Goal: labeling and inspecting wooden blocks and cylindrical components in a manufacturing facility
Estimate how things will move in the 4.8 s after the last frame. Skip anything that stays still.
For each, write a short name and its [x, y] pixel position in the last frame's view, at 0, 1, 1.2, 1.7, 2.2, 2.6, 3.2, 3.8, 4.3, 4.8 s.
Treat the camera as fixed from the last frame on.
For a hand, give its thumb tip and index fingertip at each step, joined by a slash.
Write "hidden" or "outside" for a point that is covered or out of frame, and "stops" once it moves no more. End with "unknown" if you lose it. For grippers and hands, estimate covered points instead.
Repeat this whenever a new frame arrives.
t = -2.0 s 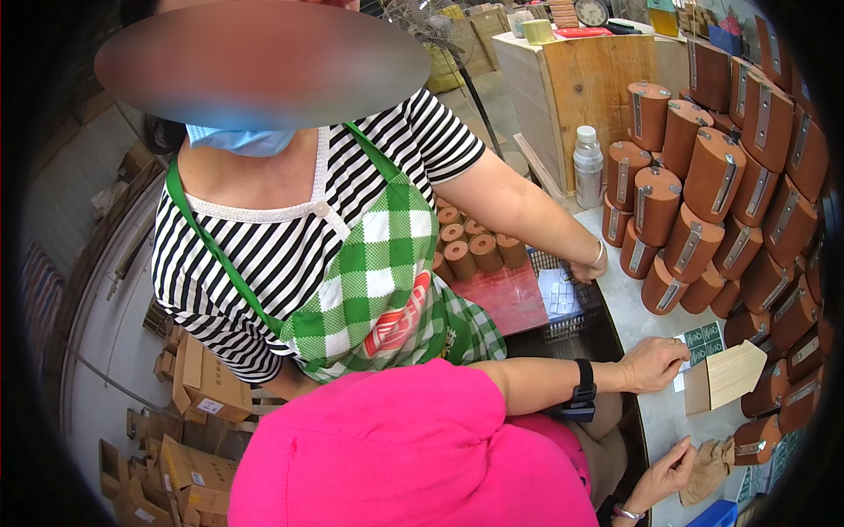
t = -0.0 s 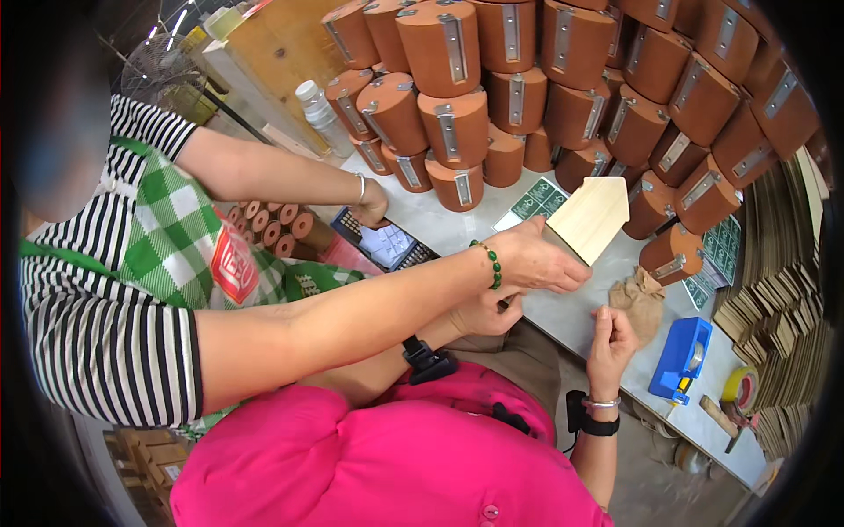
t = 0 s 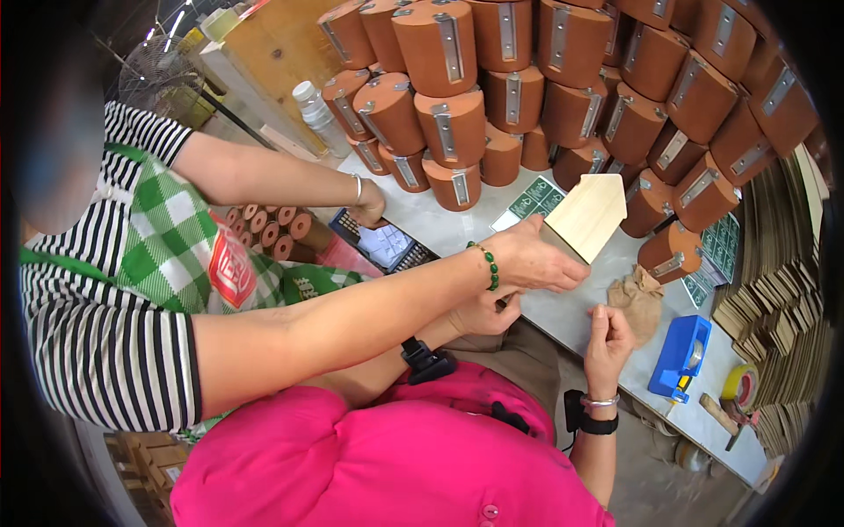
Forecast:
crumpled tan rag: [637, 302] [637, 302] [641, 291] [627, 273] [603, 274] [547, 267] [528, 294] [526, 276] [522, 286] [522, 293]
left hand: [517, 297]/[526, 285] [406, 190]/[416, 178] [255, 176]/[239, 160] [276, 200]/[261, 190] [271, 212]/[253, 199] [473, 291]/[468, 244] [493, 309]/[489, 307] [499, 281]/[498, 283] [502, 289]/[502, 294] [490, 300]/[490, 307]
right hand: [600, 307]/[591, 316] [610, 273]/[608, 275] [626, 289]/[632, 274] [620, 288]/[622, 270] [602, 266]/[584, 264] [540, 274]/[528, 285] [504, 300]/[503, 293] [527, 275]/[516, 282] [500, 305]/[499, 279] [508, 290]/[504, 282]

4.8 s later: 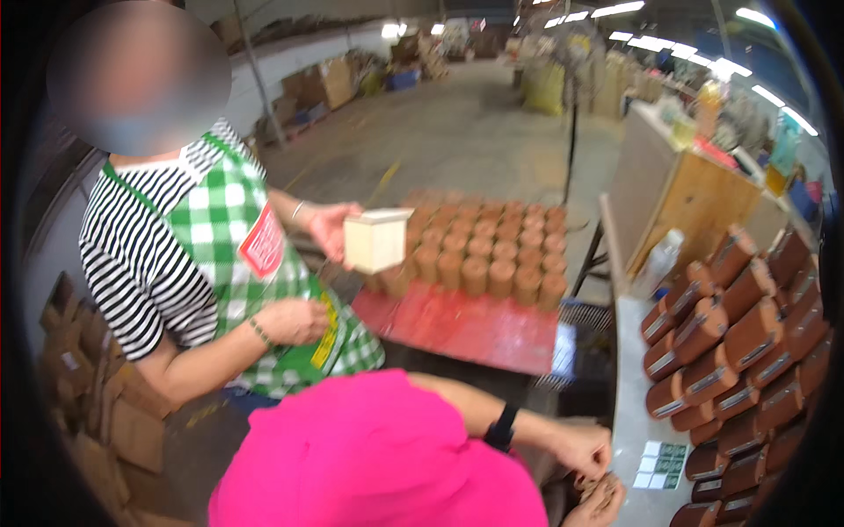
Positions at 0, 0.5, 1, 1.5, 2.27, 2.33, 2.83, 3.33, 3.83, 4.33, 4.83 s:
crumpled tan rag: [588, 490] [573, 486] [571, 486] [582, 509] hidden hidden hidden hidden hidden hidden hidden
left hand: [594, 477]/[587, 480] [585, 476]/[584, 471] [580, 486]/[575, 480] [595, 322]/[600, 310] [462, 131]/[428, 112] [445, 132]/[410, 113] [347, 150]/[311, 141] [363, 151]/[329, 136] [431, 75]/[404, 52] [444, 101]/[420, 74] [440, 114]/[417, 88]
right hand: [605, 483]/[608, 477] [586, 479]/[591, 477] [591, 478]/[593, 474] [625, 505]/[623, 505] [638, 503]/[612, 508] [637, 502]/[612, 507] [637, 494]/[617, 499] [624, 490]/[612, 491] [626, 490]/[609, 494] [632, 501]/[611, 509] [630, 499]/[611, 506]

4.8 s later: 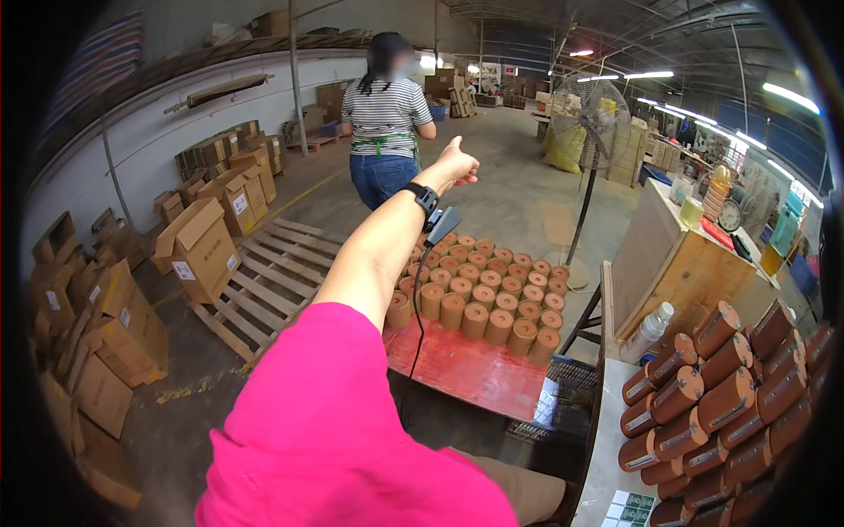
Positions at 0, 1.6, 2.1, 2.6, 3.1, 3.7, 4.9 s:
crumpled tan rag: hidden hidden hidden outside outside [605, 521] outside
left hand: [475, 167]/[457, 136] [478, 164]/[463, 135] [488, 158]/[472, 129] [536, 263]/[538, 263] outside [615, 500]/[633, 502] [602, 526]/outside

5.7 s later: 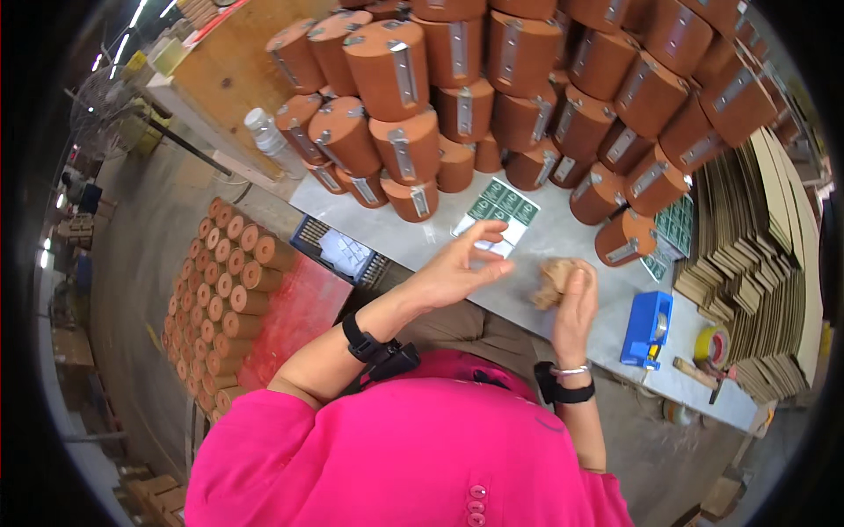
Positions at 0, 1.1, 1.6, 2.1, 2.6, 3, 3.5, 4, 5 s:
crumpled tan rag: [558, 282] [447, 256] [441, 259] [446, 274] [449, 287] [413, 307] [448, 284] [435, 302] [435, 295]
left hand: [507, 266]/[509, 237] [417, 229]/[445, 200] [364, 222]/[394, 197] [386, 261]/[388, 254] [423, 309]/[427, 302] [400, 277]/[422, 264] [412, 269]/[409, 252] [444, 313]/[454, 284] [426, 277]/[448, 269]
right hand: [569, 272]/[564, 263] [465, 275]/[464, 255] [540, 267]/[526, 256] [503, 250]/[484, 244] [484, 256]/[463, 242] [484, 258]/[482, 225] [462, 260]/[458, 247] [453, 273]/[448, 266] [430, 315]/[442, 280]

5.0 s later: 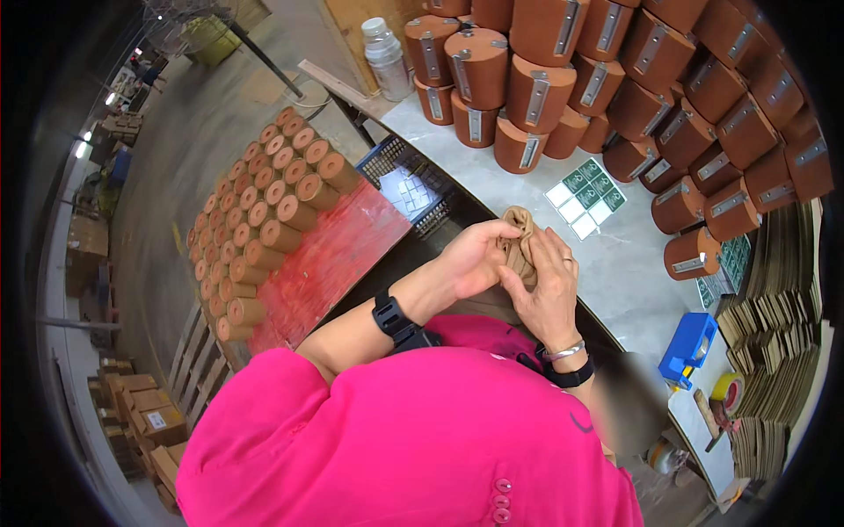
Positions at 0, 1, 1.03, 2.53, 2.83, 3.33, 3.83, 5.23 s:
crumpled tan rag: [520, 246] [565, 242] [562, 239] [619, 276] [617, 273] [624, 285] [619, 284] [646, 269]
clear plastic bottle with white cap: [386, 61] [386, 61] [386, 61] [360, 82] [517, 180] [592, 244] [599, 240] [511, 154]
left hand: [517, 226]/[538, 225] [557, 245]/[566, 201] [554, 243]/[563, 199] [382, 87]/[345, 70] [500, 226]/[505, 162] [550, 260]/[587, 213] [550, 235]/[603, 197] [534, 209]/[511, 154]
right hand: [509, 265]/[532, 233] [561, 247]/[566, 240] [559, 246]/[564, 241] [622, 271]/[626, 270] [624, 270]/[623, 262] [645, 291]/[639, 268] [642, 290]/[636, 267] [658, 276]/[670, 253]

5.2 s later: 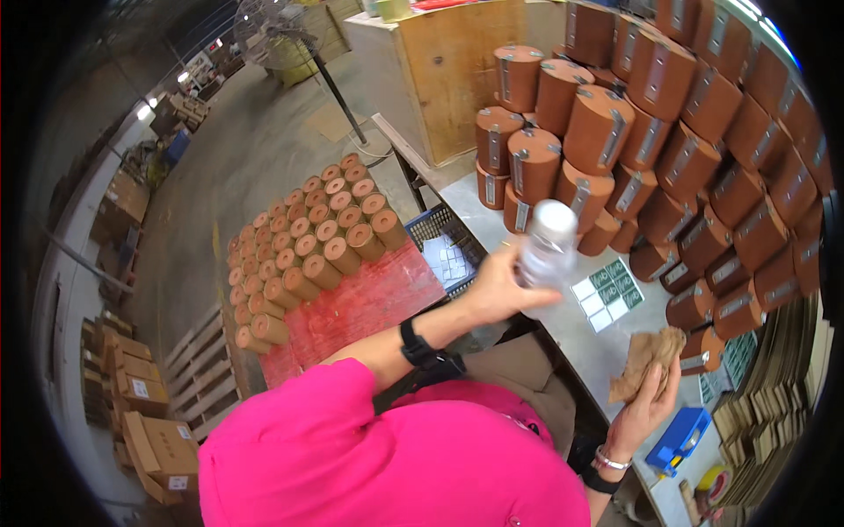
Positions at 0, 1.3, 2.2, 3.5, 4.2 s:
crumpled tan rag: [649, 362] [642, 382] [667, 383] [642, 407] [645, 427]
clear plastic bottle with white cap: [547, 248] [453, 138] stops
brown cylinder with metal brackets: [596, 129] [602, 124] [627, 370] stops
left hand: [557, 299]/[547, 247] [619, 163]/[569, 94] [608, 399]/[637, 343] [609, 397]/[644, 347] [606, 397]/[653, 367]
right hand: [658, 369]/[673, 349] [645, 380]/[661, 372] [661, 389]/[680, 366] [636, 420]/[648, 391] [637, 434]/[656, 415]

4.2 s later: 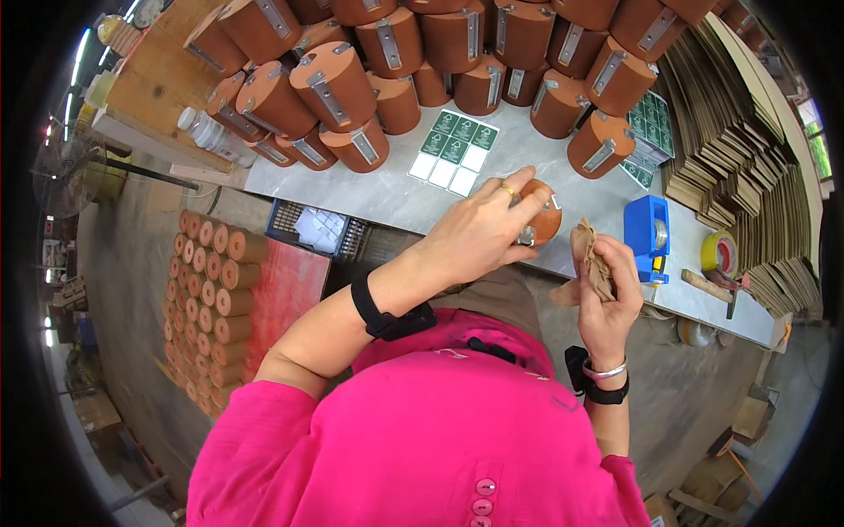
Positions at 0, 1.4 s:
crumpled tan rag: [589, 263] [574, 221]
left hand: [526, 254]/[552, 194] [512, 241]/[542, 225]
right hand: [589, 271]/[595, 242] [658, 260]/[671, 245]

